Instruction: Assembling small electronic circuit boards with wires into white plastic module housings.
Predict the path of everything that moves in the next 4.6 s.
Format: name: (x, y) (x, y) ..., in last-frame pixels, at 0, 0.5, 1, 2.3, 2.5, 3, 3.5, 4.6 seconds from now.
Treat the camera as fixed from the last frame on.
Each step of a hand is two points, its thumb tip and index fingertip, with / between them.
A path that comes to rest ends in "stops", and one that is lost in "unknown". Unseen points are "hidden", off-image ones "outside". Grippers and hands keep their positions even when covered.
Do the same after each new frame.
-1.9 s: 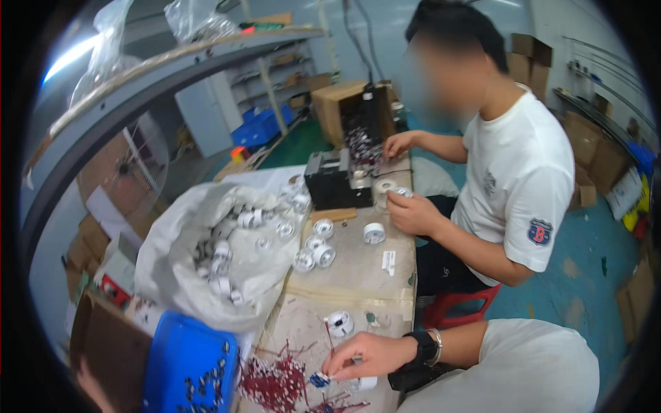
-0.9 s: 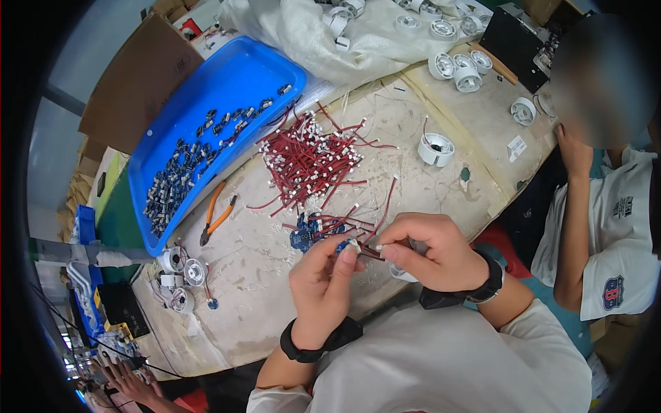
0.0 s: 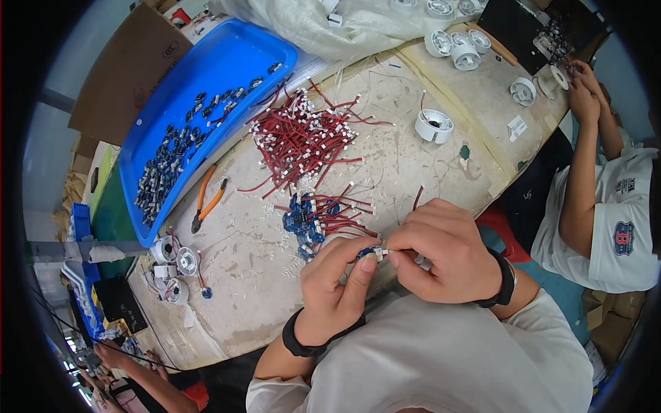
white round plastic housing: hidden hidden (362, 232) (334, 258) (341, 258) (336, 260) (322, 257) (307, 258)
blue circuit board with red wire: (371, 253) (379, 266) (338, 256) (327, 301) (330, 301) (364, 322) (339, 324) (346, 318)
left hand: (371, 258)/(373, 243) (376, 267)/(379, 251) (341, 258)/(344, 244) (294, 273)/(329, 212) (299, 271)/(333, 211) (308, 293)/(327, 213) (294, 289)/(317, 211) (274, 270)/(301, 214)
right hand: (398, 254)/(403, 249) (404, 268)/(404, 260) (388, 279)/(384, 208) (367, 309)/(344, 252) (372, 293)/(350, 262) (361, 278)/(356, 242) (347, 272)/(343, 253) (346, 272)/(337, 253)

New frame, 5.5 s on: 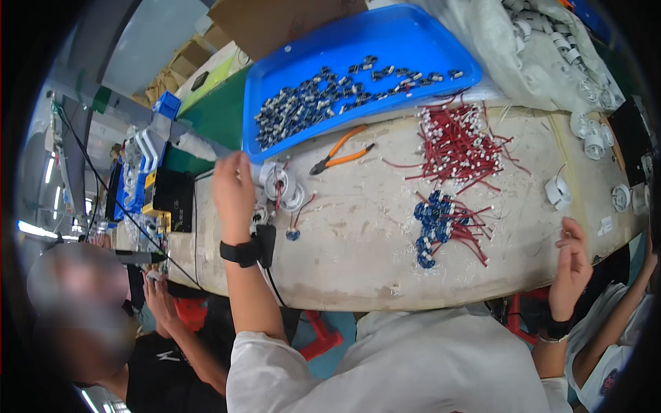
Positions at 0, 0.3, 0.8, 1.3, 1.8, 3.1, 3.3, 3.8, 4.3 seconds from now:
white round plastic housing: (559, 192) (559, 192) (561, 192) (533, 242) (523, 257) (506, 252) (500, 248) (481, 242) (479, 250)
blue circuit board with red wire: hidden hidden hidden (433, 214) (448, 227) (474, 272) (478, 269) (435, 285) (430, 285)
left hand: (253, 159)/(248, 156) (290, 196)/(282, 169) (364, 211)/(366, 181) (430, 216)/(431, 200) (437, 227)/(437, 221) (472, 273)/(478, 260) (463, 260)/(472, 237) (441, 213)/(480, 209) (434, 220)/(476, 227)
right hand: (566, 246)/(560, 247) (588, 213)/(596, 200) (558, 175)/(558, 173) (537, 227)/(535, 219) (515, 248)/(514, 241) (485, 281)/(498, 269) (486, 278)/(495, 270) (482, 273)/(494, 250) (481, 273)/(496, 245)

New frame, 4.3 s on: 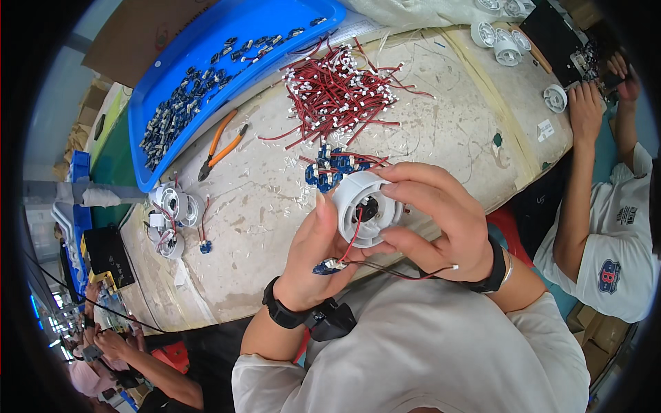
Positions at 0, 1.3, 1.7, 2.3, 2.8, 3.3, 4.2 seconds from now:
white round plastic housing: (368, 209) (364, 220) (308, 219) (245, 286) (219, 279) (292, 228) (306, 241)
blue circuit board with red wire: (329, 266) (349, 301) (358, 285) (283, 298) (260, 288) (348, 264) hidden
orange-handled cutting pliers: (219, 148) (219, 148) (219, 148) (213, 161) (184, 171) (358, 212) (340, 227)
left hand: (304, 192)/(370, 179) (335, 243)/(365, 190) (314, 255)/(292, 182) (239, 324)/(230, 259) (197, 303)/(199, 251) (240, 248)/(277, 185) (280, 279)/(284, 196)
right hand: (390, 230)/(391, 194) (372, 230)/(375, 214) (402, 227)/(391, 200) (229, 163)/(225, 148) (219, 177)/(222, 163) (380, 239)/(398, 217) (372, 233)/(391, 223)

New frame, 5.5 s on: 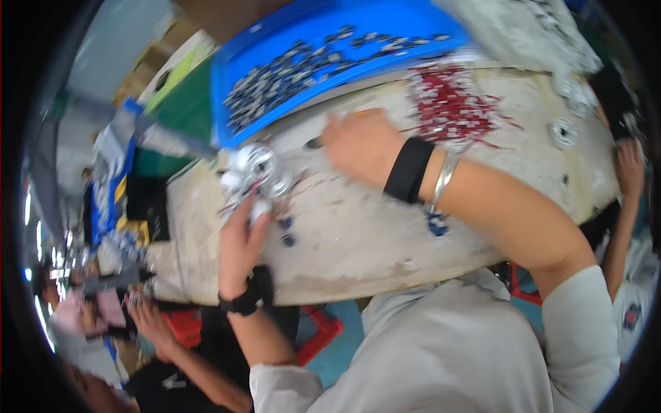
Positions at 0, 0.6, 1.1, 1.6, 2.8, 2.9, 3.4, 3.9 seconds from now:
white round plastic housing: (256, 210) hidden hidden (276, 214) stops
orange-handled cutting pliers: (325, 139) (365, 130) stops
white round plastic housing: (563, 132) (563, 132) (562, 130) (505, 200) (522, 217) (519, 217) (521, 221) (518, 232)
blue circuit board with red wire: hidden hidden hidden (424, 167) (432, 244) (479, 244) (494, 253) (496, 259)
left hand: (263, 218)/(254, 202) (270, 197)/(273, 176) (333, 203)/(330, 173) (426, 174)/(422, 159) (413, 223)/(441, 239) (469, 240)/(480, 238) (491, 251)/(496, 237) (500, 257)/(497, 253)
right hand: (340, 153)/(342, 145) (558, 174)/(555, 168) (578, 128)/(572, 120) (510, 189)/(510, 183) (513, 222)/(516, 215) (508, 225)/(513, 217) (503, 251)/(516, 244) (509, 257)/(515, 252)

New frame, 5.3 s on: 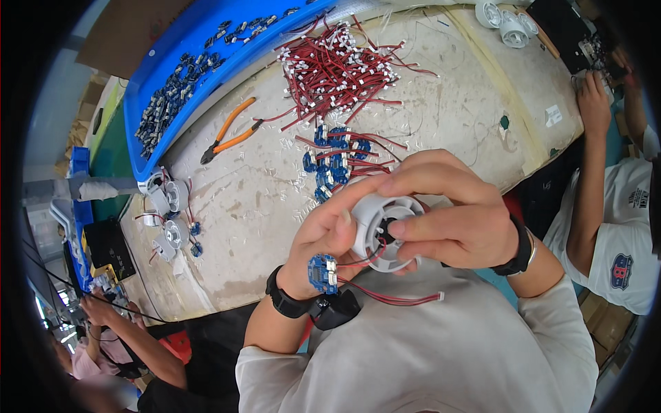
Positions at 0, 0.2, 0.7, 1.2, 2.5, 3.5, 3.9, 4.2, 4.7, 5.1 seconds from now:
white round plastic housing: (387, 230) (383, 229) (373, 226) (368, 225) (348, 213) hidden hidden hidden hidden hidden
blue circuit board with red wire: (323, 274) (331, 278) (342, 287) (344, 288) (367, 266) hidden hidden hidden hidden hidden
white round plastic housing: hidden hidden hidden (463, 62) (463, 62) (463, 62) (463, 62) (463, 62) (462, 66) (453, 148)
bunch of wired white housings: (164, 200) (164, 200) (164, 200) (164, 200) (164, 200) (152, 215) (144, 210) (142, 226) (144, 239) (144, 239)
left hand: (337, 220)/(392, 179) (329, 216)/(390, 177) (338, 234)/(383, 174) (319, 232)/(367, 171) (320, 259)/(331, 171) (193, 186)/(171, 174) (169, 211)/(154, 195) (153, 237)/(134, 222) (157, 241)/(141, 217) (288, 172)/(287, 152)
right hand: (401, 259)/(398, 228) (409, 261)/(412, 231) (395, 238)/(402, 220) (419, 263)/(407, 245) (410, 268)/(386, 212) (492, 144)/(493, 150) (507, 141)/(510, 147) (505, 88)/(506, 83) (455, 58)/(456, 53) (463, 119)/(457, 108)

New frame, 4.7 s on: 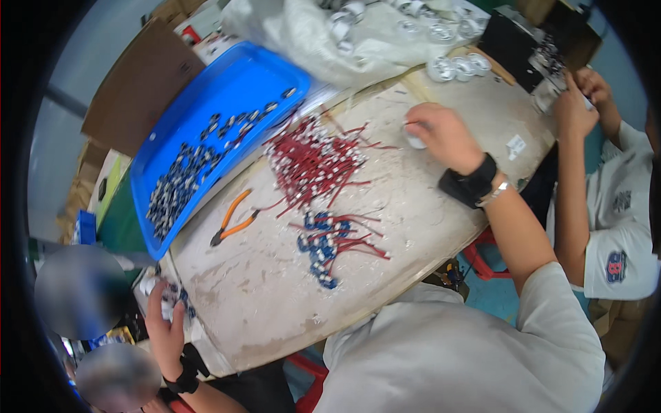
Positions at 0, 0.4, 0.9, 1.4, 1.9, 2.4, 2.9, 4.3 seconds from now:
white round plastic housing: (417, 135) (411, 217) (401, 223) (428, 221) (359, 273) (370, 291) (361, 305) (339, 252)
blue circuit board with red wire: hidden hidden (312, 219) (314, 211) (326, 266) (344, 289) hidden (332, 263)
left hand: (178, 306)/(162, 286) (286, 250)/(283, 234) (312, 222)/(309, 208) (319, 218)/(307, 206) (329, 276)/(330, 250) (339, 293)/(341, 272) (345, 298)/(346, 283) (349, 250)/(340, 212)
right hand: (412, 128)/(413, 121) (419, 187)/(414, 178) (409, 221)/(401, 217) (438, 209)/(438, 204) (374, 255)/(371, 247) (357, 286)/(360, 283) (364, 285)/(370, 285) (370, 260)/(363, 230)

